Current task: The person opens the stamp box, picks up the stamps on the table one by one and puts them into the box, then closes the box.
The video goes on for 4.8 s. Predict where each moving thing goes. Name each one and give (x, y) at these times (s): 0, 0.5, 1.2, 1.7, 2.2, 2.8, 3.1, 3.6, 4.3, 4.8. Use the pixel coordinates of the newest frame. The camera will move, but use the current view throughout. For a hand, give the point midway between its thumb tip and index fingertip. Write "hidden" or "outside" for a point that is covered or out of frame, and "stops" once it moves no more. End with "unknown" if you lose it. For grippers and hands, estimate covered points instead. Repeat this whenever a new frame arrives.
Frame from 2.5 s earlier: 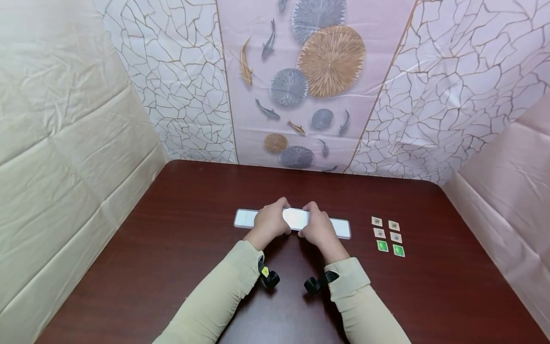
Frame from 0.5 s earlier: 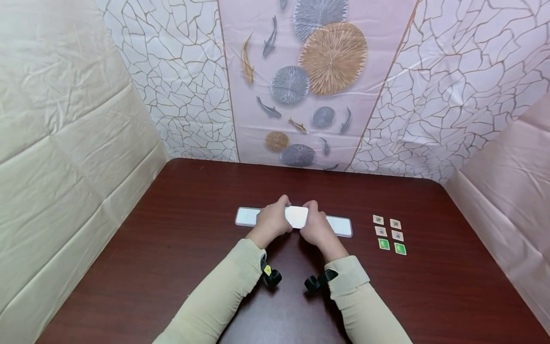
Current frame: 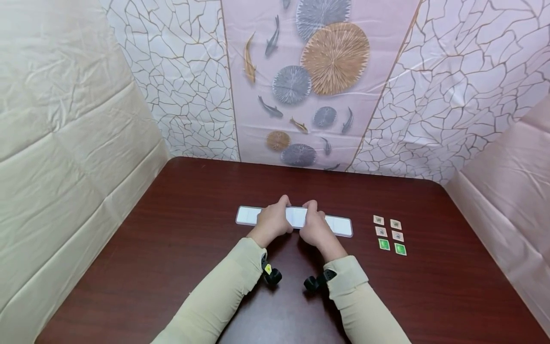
clear plastic box lid: (297, 217) (296, 219) (295, 216) (295, 207) (297, 201) stops
left hand: (295, 218) (294, 221) (293, 221) (294, 207) (295, 200) (296, 200) (294, 199) (297, 196) (333, 218) (335, 226)
right hand: (310, 217) (308, 220) (305, 219) (306, 206) (308, 200) (309, 202) (309, 201) (313, 198) (346, 214) (347, 223)

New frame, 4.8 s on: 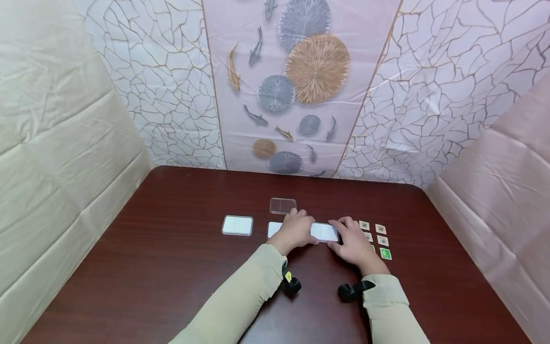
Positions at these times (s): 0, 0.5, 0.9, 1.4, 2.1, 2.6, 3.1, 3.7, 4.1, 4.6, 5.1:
clear plastic box lid: (325, 231) (325, 231) (325, 228) (324, 216) (319, 211) stops
left hand: (322, 231) (321, 232) (321, 228) (319, 219) (323, 216) (322, 214) (323, 209) (268, 211) (241, 226) stops
right hand: (333, 229) (333, 231) (334, 227) (335, 217) (332, 211) (331, 210) (333, 206) (293, 206) (252, 221) (247, 227) (246, 227)

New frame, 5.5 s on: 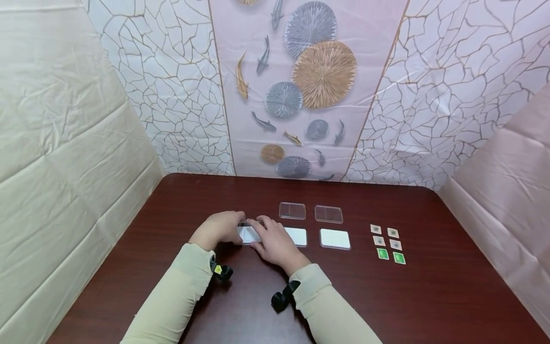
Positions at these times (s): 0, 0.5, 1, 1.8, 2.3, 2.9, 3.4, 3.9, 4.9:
clear plastic box lid: (247, 228) (246, 222) (244, 213) (248, 208) (254, 208) stops
left hand: (249, 232) (250, 226) (243, 216) (250, 208) (256, 206) (255, 203) (252, 200) (247, 202) (273, 211)

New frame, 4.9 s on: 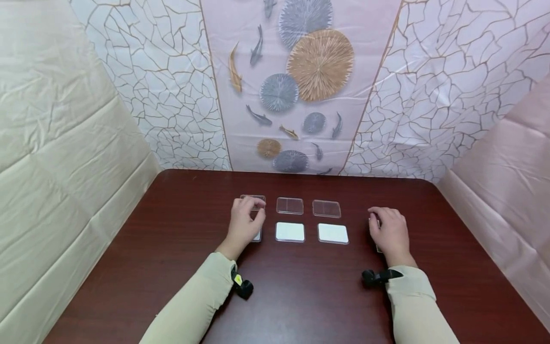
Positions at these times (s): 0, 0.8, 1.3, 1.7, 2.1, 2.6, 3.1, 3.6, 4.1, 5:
beige postage stamp: (374, 223) (374, 223) (373, 221) (373, 220) (373, 220) (373, 217) (354, 221) (337, 229) (328, 229) (328, 230)
left hand: (270, 207) (326, 229) stops
right hand: (374, 211) (378, 218) (379, 219) (380, 220) (378, 220) (376, 214) (358, 219) (339, 224) (329, 226) (329, 227)

